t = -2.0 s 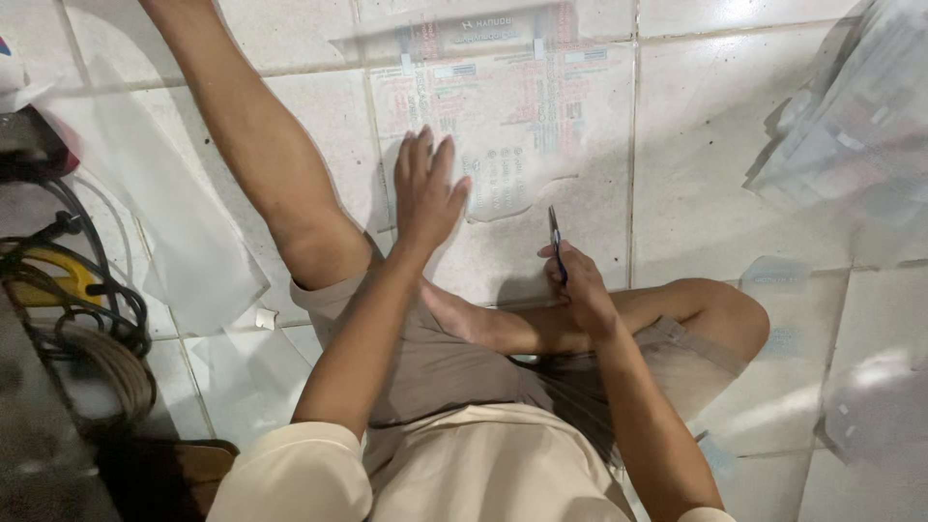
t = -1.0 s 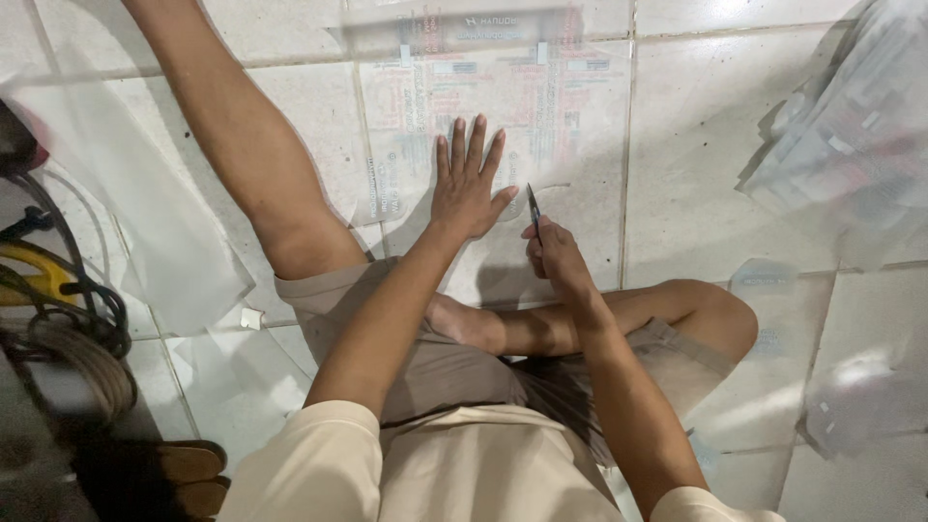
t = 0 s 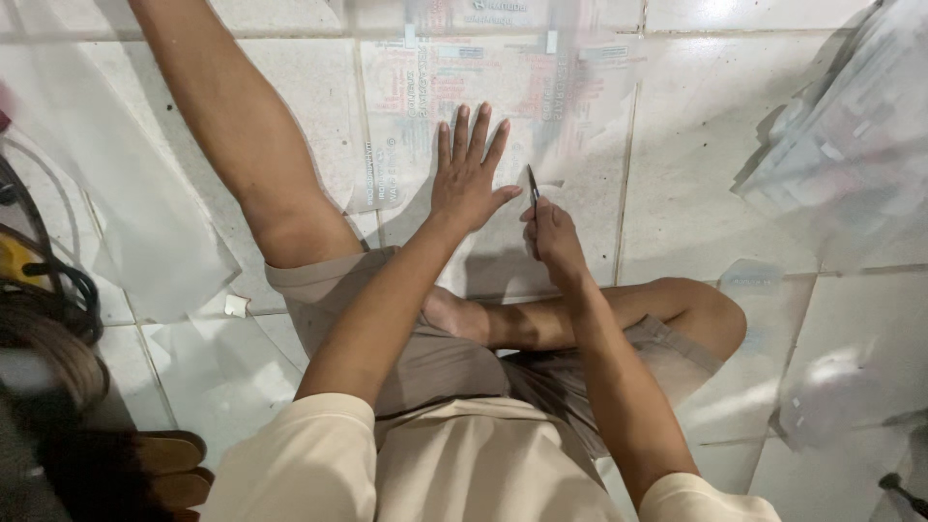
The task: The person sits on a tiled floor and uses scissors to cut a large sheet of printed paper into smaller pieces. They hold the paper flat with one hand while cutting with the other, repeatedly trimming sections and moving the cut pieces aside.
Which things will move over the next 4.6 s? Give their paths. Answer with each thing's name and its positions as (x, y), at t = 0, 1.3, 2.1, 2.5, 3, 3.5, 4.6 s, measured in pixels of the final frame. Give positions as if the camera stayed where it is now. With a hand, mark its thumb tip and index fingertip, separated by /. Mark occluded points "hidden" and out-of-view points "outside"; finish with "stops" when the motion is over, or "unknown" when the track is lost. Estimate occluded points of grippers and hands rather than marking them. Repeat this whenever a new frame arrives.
small blue-handled scissors: (534, 190) (506, 136) (502, 100) (514, 82) stops
large translucent printed sheet: (486, 99) (480, 99) (484, 93) (482, 91) (481, 90) (504, 103) (504, 102)
left hand: (521, 187)/(507, 122) (516, 190)/(481, 111) (521, 181)/(480, 110) (528, 183)/(484, 113) (497, 99)/(482, 26) (502, 103)/(497, 21) (489, 83)/(505, 30)
right hand: (544, 200)/(523, 219) (518, 141)/(502, 170) (514, 103)/(492, 122) (525, 85)/(508, 115) (525, 78)/(521, 117) (536, 77)/(537, 117) (529, 80)/(526, 119)

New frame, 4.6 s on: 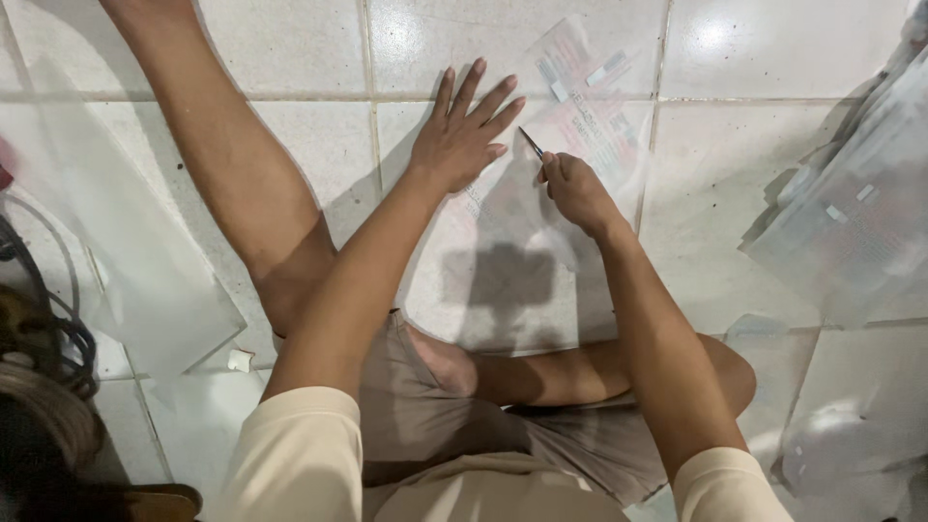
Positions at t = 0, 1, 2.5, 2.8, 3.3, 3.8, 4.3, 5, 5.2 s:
small blue-handled scissors: (535, 148) (560, 153) (536, 148) (532, 151) (521, 145) (521, 140) (540, 114) (503, 64) outside
large translucent printed sheet: (519, 167) (522, 164) (523, 165) (521, 164) (517, 166) (519, 170) (526, 175) (525, 187) (534, 179)
left hand: (505, 149)/(522, 99) (512, 156)/(516, 100) (510, 147)/(517, 98) (507, 146)/(517, 99) (504, 148)/(511, 99) (515, 153)/(510, 99) (504, 151)/(525, 109) (504, 159)/(531, 115) (506, 160)/(533, 114)
right hand: (547, 150)/(541, 186) (573, 146)/(564, 185) (546, 153)/(541, 187) (544, 154)/(536, 189) (532, 153)/(511, 184) (528, 145)/(512, 162) (554, 118)/(547, 153) (520, 68)/(529, 102) (627, 4)/(639, 40)

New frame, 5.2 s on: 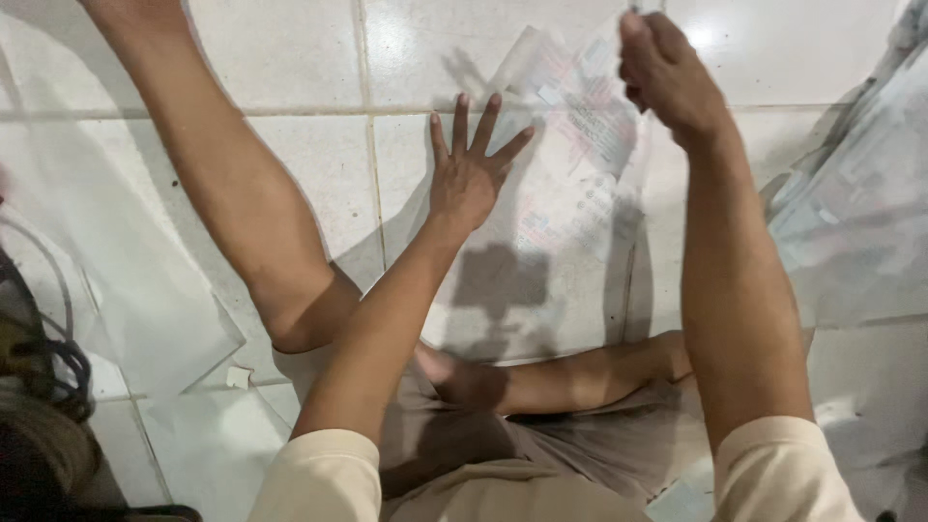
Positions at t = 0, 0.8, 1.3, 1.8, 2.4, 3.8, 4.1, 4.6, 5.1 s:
small blue-handled scissors: (635, 9) (820, 238) outside (836, 496) (588, 322) (567, 262) (567, 255) (559, 248) (558, 233)
large translucent printed sheet: (534, 188) (534, 231) (551, 249) (530, 244) (522, 235) (510, 205) (508, 202) (505, 200) (498, 193)
large red-printed cutout: (594, 94) (732, 130) (925, 509) (822, 452) stops
left hand: (505, 171)/(532, 125) (484, 292)/(467, 243) (493, 319)/(476, 268) (454, 319)/(438, 317) (489, 293)/(487, 242) (557, 266)/(548, 209) (556, 266)/(548, 209) (554, 264)/(547, 208) (547, 269)/(542, 207)
right hand: (627, 19)/(638, 53) (786, 231)/(788, 243) outside (832, 495)/(814, 489) (599, 317)/(571, 323) (582, 267)/(566, 288) (578, 263)/(571, 285) (572, 252)/(560, 273) (566, 236)/(543, 252)

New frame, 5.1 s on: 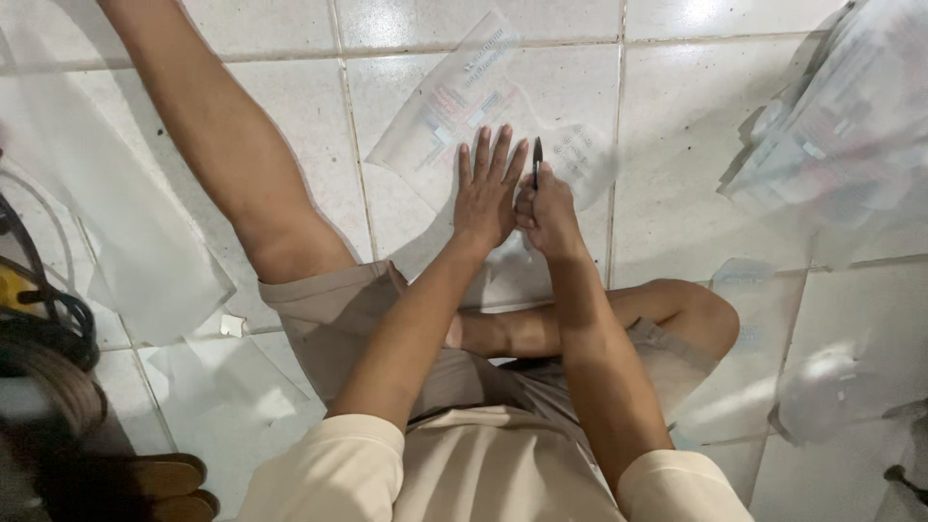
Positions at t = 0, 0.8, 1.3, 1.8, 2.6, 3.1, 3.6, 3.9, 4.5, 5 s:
small blue-handled scissors: (536, 162) (629, 178) (878, 492) (659, 455) (549, 262) (530, 263) (515, 243) (515, 235) (506, 209) (501, 206)
large translucent printed sheet: (478, 130) (489, 142) (523, 192) (520, 193) (481, 169) (486, 140) (480, 138) (490, 134) (490, 132) (501, 132)
small rounded printed cutout: (577, 157) (568, 168) (833, 424) (683, 461) stops
left hand: (531, 207)/(523, 142) (549, 210)/(526, 148) (496, 240)/(487, 194) (477, 247)/(479, 209) (480, 236)/(470, 188) (498, 240)/(486, 165) (500, 248)/(488, 167) (501, 250)/(482, 163) (498, 249)/(481, 161) (490, 250)/(479, 154)
right hand: (545, 166)/(522, 183) (594, 192)/(611, 197) (822, 447)/(850, 481) (674, 467)/(663, 462) (555, 275)/(539, 281) (539, 262)/(518, 278) (525, 247)/(509, 266) (526, 241)/(509, 260) (521, 214)/(513, 237) (511, 206)/(510, 235)

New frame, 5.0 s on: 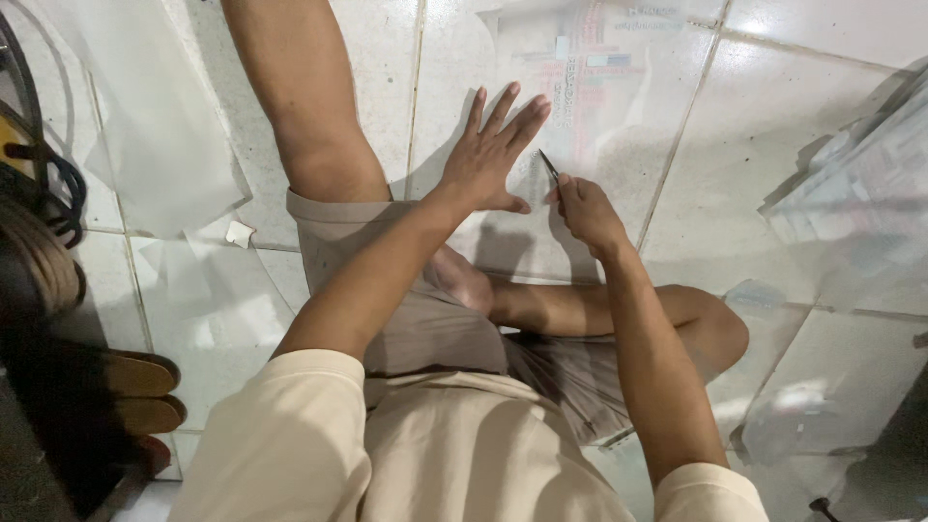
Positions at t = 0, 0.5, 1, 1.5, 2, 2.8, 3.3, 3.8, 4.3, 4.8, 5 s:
small blue-handled scissors: (552, 170) (544, 154) (548, 155) (553, 155) (577, 229) (569, 240) (607, 291) (801, 424) (815, 391) (622, 212) (613, 213)
large translucent printed sheet: (573, 90) (583, 85) (601, 88) (605, 94) (611, 115) (611, 115) (611, 115) (611, 115) (594, 105) (567, 113) (568, 111)
small translucent printed cutout: hidden hidden (514, 171) (520, 177) (499, 225) (514, 252) (560, 284) (754, 382) hidden hidden hidden
left hand: (528, 213)/(547, 107) (510, 214)/(549, 102) (505, 212)/(558, 105) (506, 221)/(552, 96) (524, 180)/(509, 169) (503, 249)/(505, 207) (556, 273)/(554, 263) (588, 267)/(594, 235) (532, 180)/(540, 128) (509, 185)/(542, 127) (556, 172)/(584, 106)
right hand: (563, 171)/(553, 203) (563, 157)/(567, 184) (519, 140)/(540, 168) (541, 173)/(543, 182) (569, 232)/(556, 237) (552, 255)/(558, 238) (595, 292)/(588, 289) (782, 396)/(782, 406) (817, 382)/(813, 371) (636, 215)/(611, 211) (626, 222)/(596, 227)

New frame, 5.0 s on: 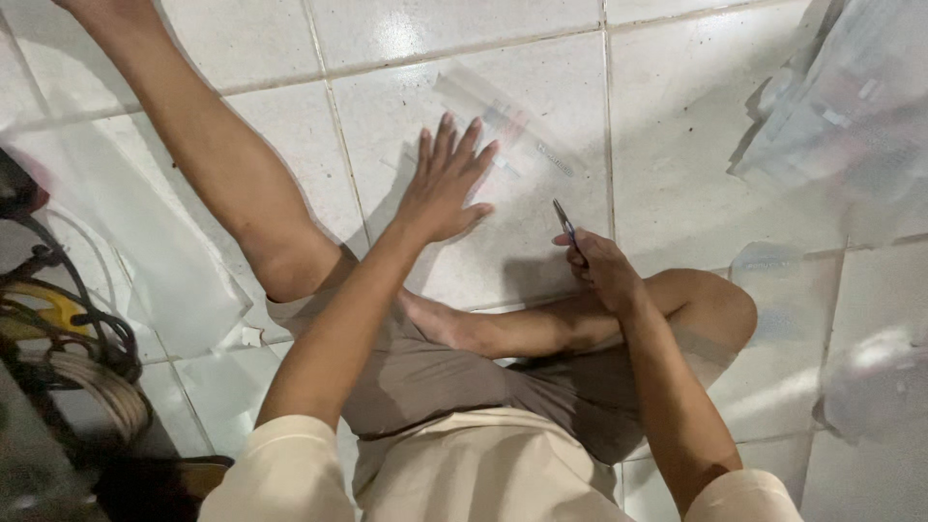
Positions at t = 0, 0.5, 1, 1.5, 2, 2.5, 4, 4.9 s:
small blue-handled scissors: (567, 226) (545, 199) (541, 194) (521, 171) (512, 166) (510, 164) (517, 160) (633, 92)
small printed strip: hidden hidden hidden hidden hidden hidden (558, 137) (578, 111)
left hand: (493, 208)/(497, 144) (524, 191)/(518, 120) (522, 197)/(518, 119) (524, 196)/(510, 113) (508, 186)/(508, 115) (501, 178)/(513, 115) (503, 180)/(515, 127) (511, 186)/(516, 132)
right hand: (580, 231)/(557, 243) (556, 196)/(543, 222) (552, 196)/(544, 223) (533, 179)/(525, 206) (519, 173)/(496, 188) (517, 168)/(496, 178) (518, 172)/(498, 184) (624, 101)/(621, 104)

